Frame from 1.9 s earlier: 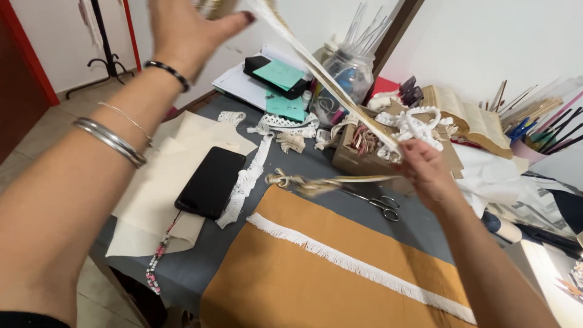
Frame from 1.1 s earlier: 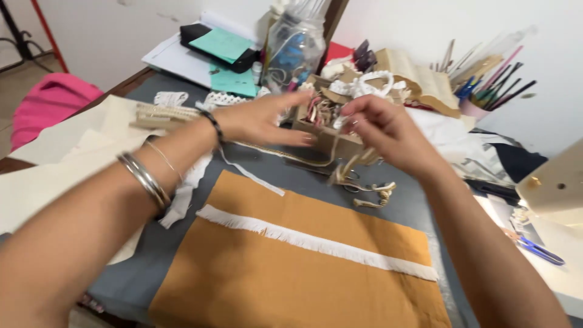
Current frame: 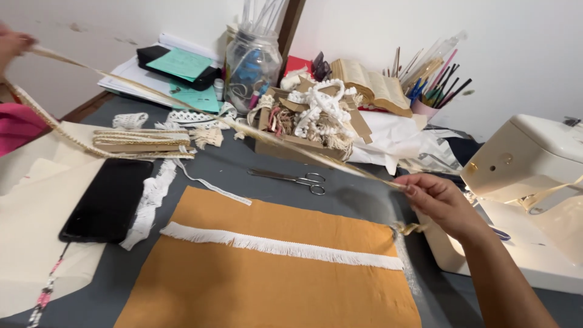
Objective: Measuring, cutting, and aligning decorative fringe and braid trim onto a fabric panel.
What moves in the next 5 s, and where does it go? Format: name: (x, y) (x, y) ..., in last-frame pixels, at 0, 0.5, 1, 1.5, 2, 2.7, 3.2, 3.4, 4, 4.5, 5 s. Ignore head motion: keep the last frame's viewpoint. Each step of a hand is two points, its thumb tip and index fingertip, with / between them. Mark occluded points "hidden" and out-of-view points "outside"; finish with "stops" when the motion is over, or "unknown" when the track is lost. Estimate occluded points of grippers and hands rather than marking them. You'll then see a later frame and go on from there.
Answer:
gold and white braid trim: (223, 120) (267, 211) (232, 208) (321, 237) (299, 229) (286, 240) (283, 239) (283, 241) (282, 236) (284, 222) (242, 196)
right hand: (407, 190)/(394, 185) (400, 187)/(395, 183) (410, 224)/(406, 226) (396, 248)/(394, 242) (405, 253)/(398, 248) (395, 251)/(397, 249) (406, 253)/(395, 251) (404, 253)/(393, 253) (413, 248)/(395, 248) (412, 245)/(401, 236) (246, 208)/(237, 217)

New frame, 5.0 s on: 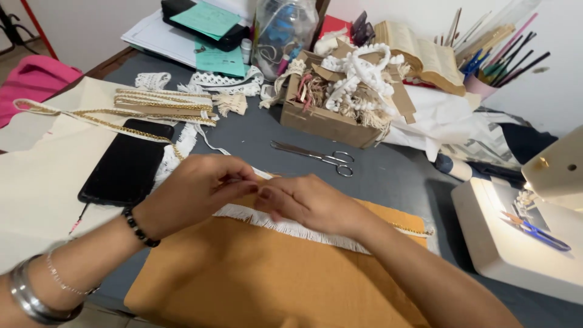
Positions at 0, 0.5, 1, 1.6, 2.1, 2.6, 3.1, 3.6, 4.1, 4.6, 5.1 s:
gold and white braid trim: (266, 177) (303, 221) (303, 227) (302, 228) (314, 232) (311, 221) (308, 221) (307, 227) (306, 226) (304, 221) (302, 222)
left hand: (251, 183)/(254, 186) (229, 198)/(224, 206) (229, 206)/(221, 212) (226, 209)/(217, 212) (221, 203)/(213, 206) (209, 194)/(195, 196) (204, 198)/(190, 199) (203, 201)/(196, 195) (204, 202)/(196, 194) (198, 191)/(181, 190) (208, 194)/(182, 190)
right hand: (270, 192)/(259, 199) (418, 239)/(413, 254) (416, 247)/(421, 246) (420, 251)/(422, 245) (420, 255)/(420, 246) (423, 249)/(423, 239) (424, 249)/(424, 239) (422, 258)/(425, 243) (422, 260)/(426, 246) (428, 252)/(428, 245) (424, 250)/(426, 241)

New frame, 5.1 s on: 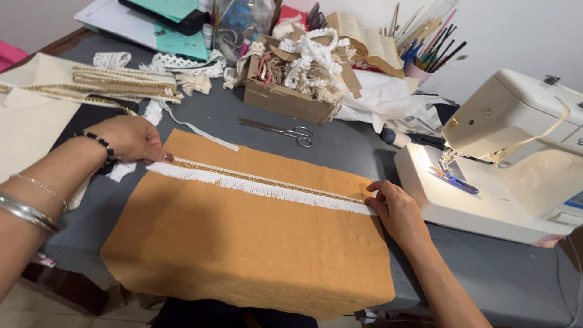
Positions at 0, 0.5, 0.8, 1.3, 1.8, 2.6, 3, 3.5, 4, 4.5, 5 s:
gold and white braid trim: (264, 181) (269, 180) (268, 178) (267, 178) (264, 180) (272, 184) (276, 186) (276, 191) (275, 189) (267, 188) (270, 186)
left hand: (174, 162)/(148, 157) (171, 161)/(155, 161) (173, 159)/(149, 155) (168, 158)/(156, 158) (166, 162)/(152, 162) (171, 164)/(145, 163) (169, 163)/(143, 158) (166, 164)/(140, 158) (160, 163)/(145, 157) (159, 155)/(160, 163) (255, 238)/(255, 176)
right hand: (369, 199)/(371, 192) (368, 201)/(371, 191) (369, 199)/(369, 192) (366, 200)/(369, 190) (369, 200)/(371, 192) (372, 204)/(371, 195) (373, 203)/(372, 198) (373, 205)/(372, 198) (376, 205)/(370, 202) (374, 206)/(363, 206) (288, 224)/(276, 174)

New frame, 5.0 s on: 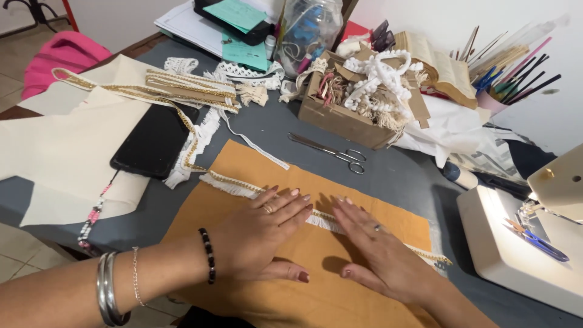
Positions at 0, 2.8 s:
right hand: (341, 270)/(335, 211) outside

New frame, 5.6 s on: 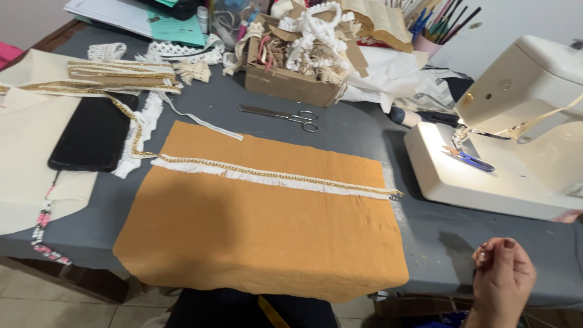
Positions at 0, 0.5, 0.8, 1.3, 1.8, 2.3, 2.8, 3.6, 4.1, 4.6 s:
gold and white braid trim: (271, 175) (271, 175) (271, 175) (271, 175) (271, 175) (271, 175) (274, 185) (257, 146) (252, 142) (253, 147)
right hand: (509, 241)/(490, 250) (507, 241)/(485, 249) (506, 240)/(485, 249) (508, 242)/(485, 251) (507, 240)/(489, 245) (419, 200)/(413, 195) (360, 162)/(357, 149) (350, 178)/(342, 171) (351, 179)/(347, 174) (347, 175)/(345, 173)

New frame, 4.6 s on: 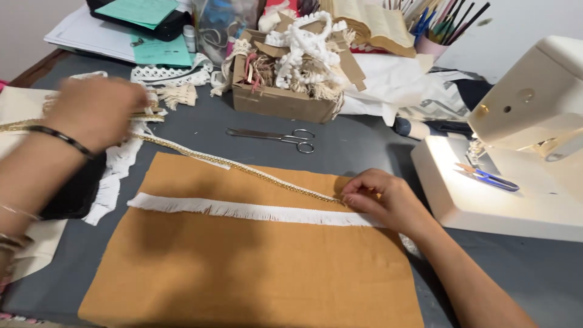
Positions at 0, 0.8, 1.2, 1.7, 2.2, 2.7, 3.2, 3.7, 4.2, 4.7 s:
gold and white braid trim: (246, 169) (226, 173) (231, 174) (234, 174) (201, 162) (190, 158) (196, 160) (195, 161) (198, 159) (200, 159)
silver metal scissors: (278, 138) (278, 138) (278, 138) (278, 138) (278, 138) (288, 136) (293, 145) (295, 160) (299, 156) (301, 150)
left hand: (117, 127)/(143, 107) (335, 185)/(340, 183) (331, 183)/(336, 180) (337, 192)/(339, 183) (299, 106)/(303, 105) (277, 109)/(283, 97) (283, 114)/(286, 111) (288, 125)/(296, 126) (288, 127)/(294, 130) (284, 127)/(286, 140)
right hand: (348, 197)/(346, 195) (352, 186)/(350, 191) (355, 180)/(345, 184) (344, 188)/(347, 183) (360, 169)/(353, 167) (295, 145)/(301, 134) (313, 159)/(312, 141) (292, 197)/(304, 188) (296, 193)/(310, 186) (298, 189)/(320, 186)

